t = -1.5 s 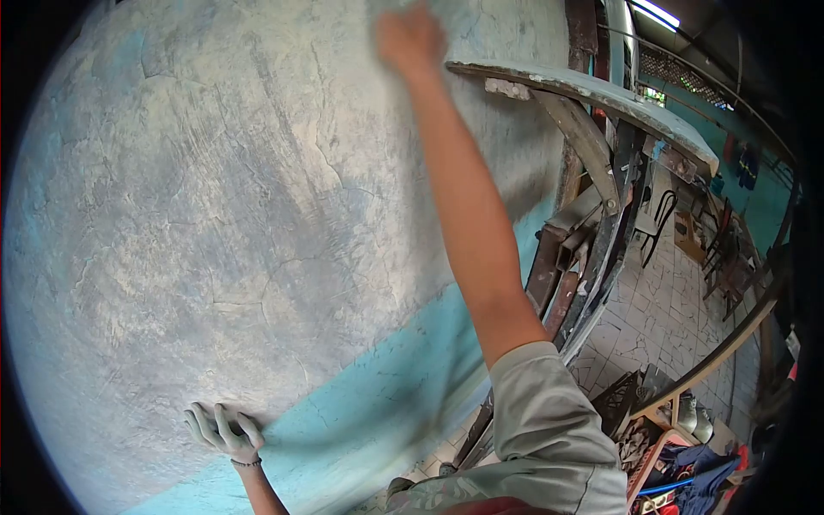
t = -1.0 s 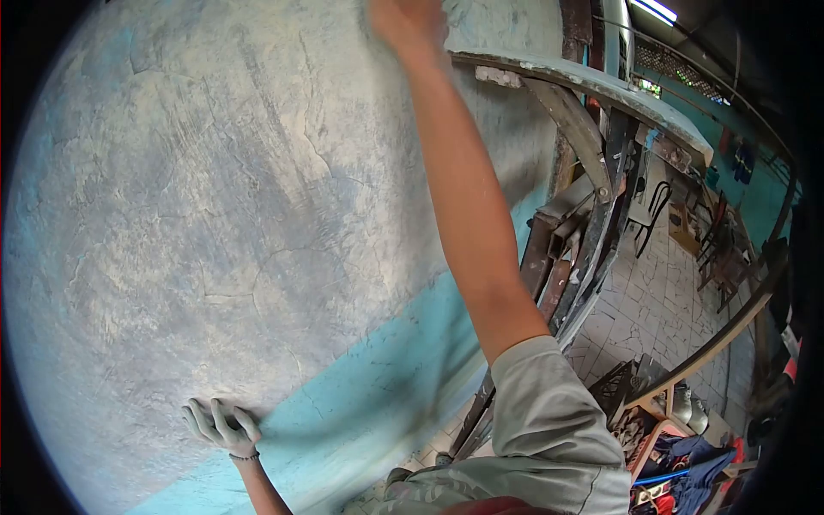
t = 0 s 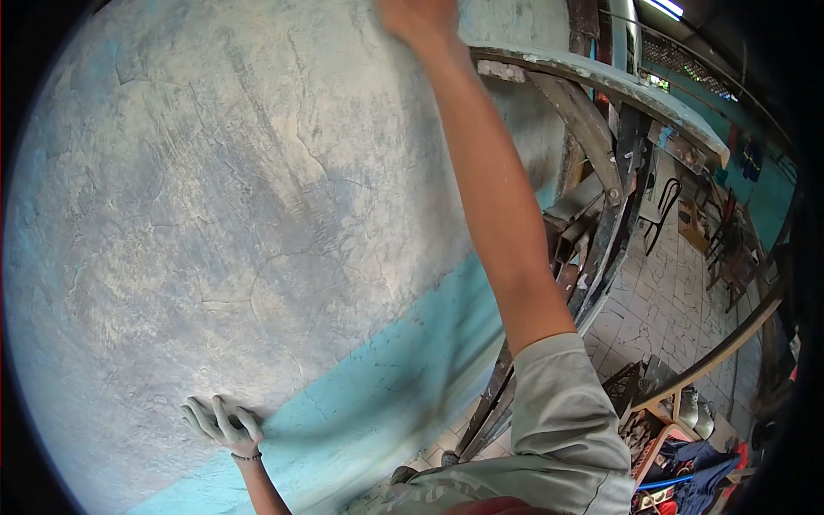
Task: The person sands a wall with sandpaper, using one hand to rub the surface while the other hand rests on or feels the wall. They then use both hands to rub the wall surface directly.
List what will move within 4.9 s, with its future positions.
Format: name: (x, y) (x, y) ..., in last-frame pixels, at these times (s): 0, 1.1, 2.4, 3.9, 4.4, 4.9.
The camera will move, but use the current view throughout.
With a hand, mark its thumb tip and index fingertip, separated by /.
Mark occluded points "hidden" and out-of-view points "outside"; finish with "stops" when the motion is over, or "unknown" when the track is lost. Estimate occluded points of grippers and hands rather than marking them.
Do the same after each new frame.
folded gray sandpaper: hidden hidden (393, 7) (311, 34) (235, 283) (426, 329)
left hand: (231, 411)/(210, 395) (232, 413)/(213, 398) (235, 414)/(214, 400) (245, 422)/(222, 408) (243, 421)/(220, 406) (256, 425)/(232, 408)
right hand: outside/(403, 6) outside (318, 9)/outside outside (216, 350)/(218, 274) (419, 324)/(443, 314)

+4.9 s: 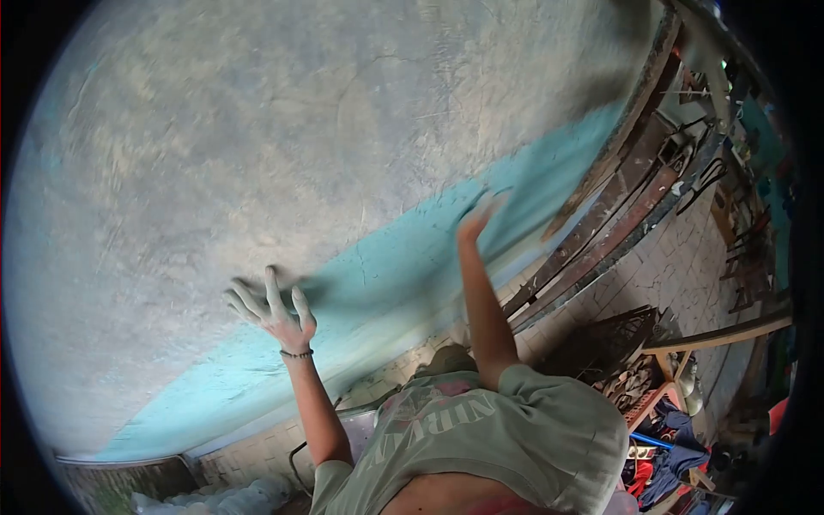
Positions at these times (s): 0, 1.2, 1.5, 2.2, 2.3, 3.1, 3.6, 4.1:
folded gray sandpaper: (487, 201) (483, 180) (473, 179) (525, 150) (529, 143) (545, 121) (564, 116) (535, 126)
left hand: (293, 289)/(266, 268) (352, 264)/(281, 260) (356, 266)/(279, 264) (361, 264)/(275, 262) unknown
right hand: (482, 193)/(505, 189) (429, 223)/(449, 203) (452, 201)/(479, 181) (521, 150)/(546, 143) (512, 147)/(543, 135) (530, 119)/(558, 109) (549, 113)/(569, 110) (521, 122)/(559, 112)

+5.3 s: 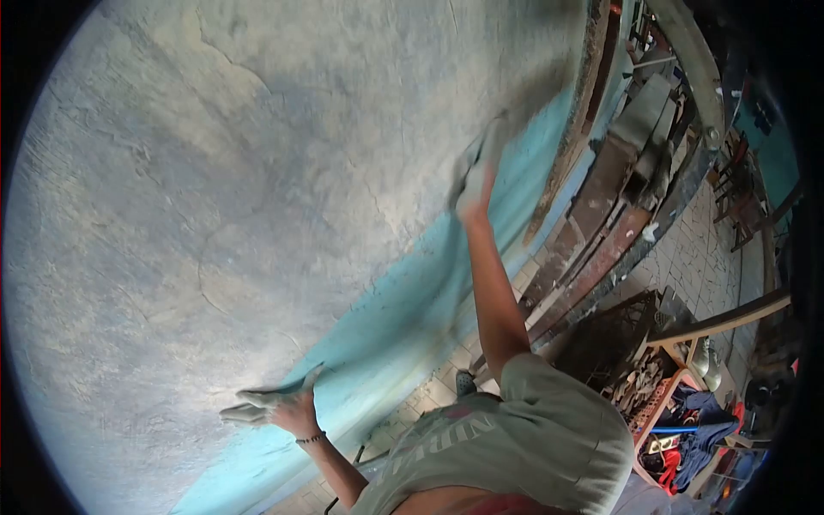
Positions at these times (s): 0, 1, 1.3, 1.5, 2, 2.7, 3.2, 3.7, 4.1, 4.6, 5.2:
folded gray sandpaper: (479, 152) (461, 154) (472, 151) (464, 144) (475, 144) (481, 147) (475, 143) (477, 171) (487, 141) (474, 167) (483, 147)
right hand: (465, 159)/(488, 131) (460, 171)/(484, 131) (469, 162)/(496, 128) (455, 167)/(479, 127) (470, 157)/(493, 129) (471, 150)/(497, 125) (477, 146)/(498, 123) (463, 177)/(487, 147) (467, 150)/(502, 124) (458, 170)/(489, 143) (459, 158)/(488, 136)

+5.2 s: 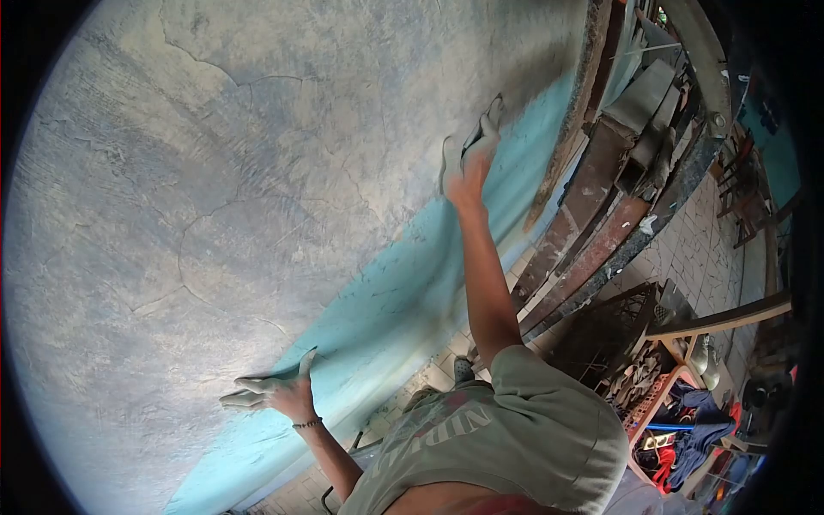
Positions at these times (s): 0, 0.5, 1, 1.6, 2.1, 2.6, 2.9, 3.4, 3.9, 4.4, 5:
folded gray sandpaper: (475, 131) (464, 155) (430, 188) (450, 192) (429, 219) (369, 272) (390, 251) (356, 288) (364, 271) (282, 333) (294, 320)
right hand: (449, 142)/(480, 120) (442, 164)/(483, 129) (392, 225)/(423, 186) (417, 222)/(430, 207) (399, 243)/(424, 223) (342, 308)/(349, 283) (359, 315)/(373, 287) (340, 302)/(355, 275) (344, 296)/(346, 291) (276, 342)/(284, 320) (271, 350)/(292, 301)

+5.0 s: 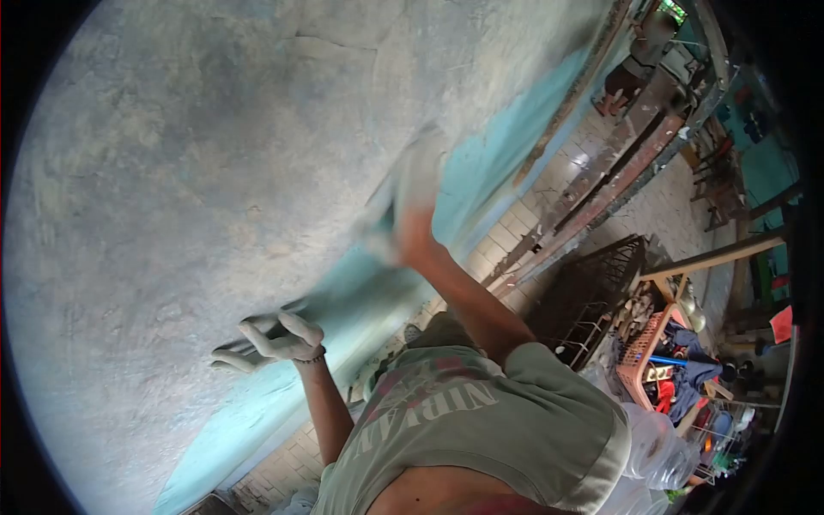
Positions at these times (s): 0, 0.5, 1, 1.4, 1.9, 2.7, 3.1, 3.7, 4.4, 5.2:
folded gray sandpaper: (394, 185) (363, 206) (361, 184) (389, 164) (392, 102) (391, 136) (384, 127) (384, 61) (459, 272) (278, 424)
left hand: (278, 320)/(239, 320) (281, 313)/(249, 316) (283, 316)/(251, 316) (296, 311)/(286, 310) (290, 312)/(285, 311) (283, 310)/(255, 310) (289, 311)/(259, 313) (291, 305)/(247, 313) (445, 266)/(446, 264) (299, 413)/(274, 426)
right hand: (363, 220)/(383, 170) (334, 260)/(370, 164) (332, 217)/(360, 137) (381, 190)/(379, 151) (378, 150)/(377, 102) (374, 166)/(380, 119) (371, 155)/(373, 106) (368, 134)/(351, 91) (462, 258)/(459, 251) (473, 227)/(467, 227)

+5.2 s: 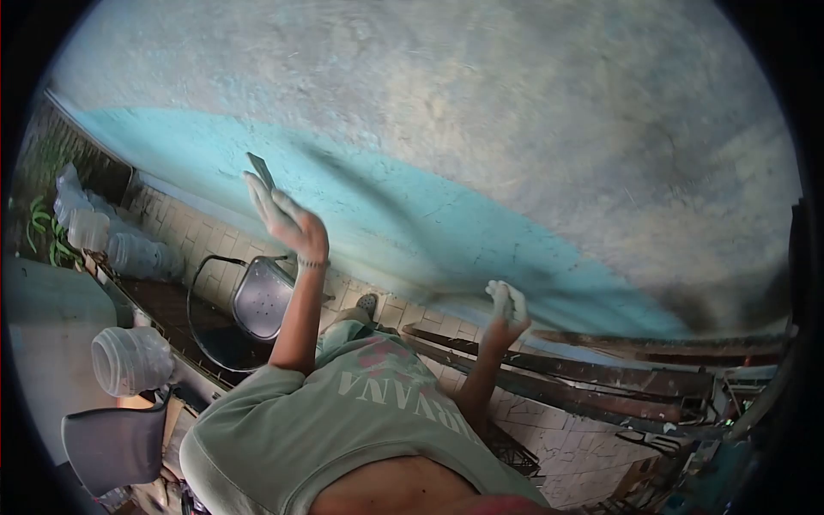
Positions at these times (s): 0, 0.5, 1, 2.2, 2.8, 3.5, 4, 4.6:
folded gray sandpaper: (261, 171) (333, 102) (381, 173) (353, 140) (374, 156) (358, 143) (369, 161) (362, 158)
left hand: (280, 187)/(256, 169) (367, 131)/(346, 102) (399, 194)/(389, 167) (383, 163)/(361, 136) (394, 174)/(380, 145) (371, 165)/(363, 137) (383, 179)/(382, 153) (374, 178)/(373, 155)
right hand: (503, 287)/(500, 283) (573, 228)/(583, 223) (552, 178)/(600, 190) (545, 186)/(588, 193) (548, 187)/(587, 194) stops

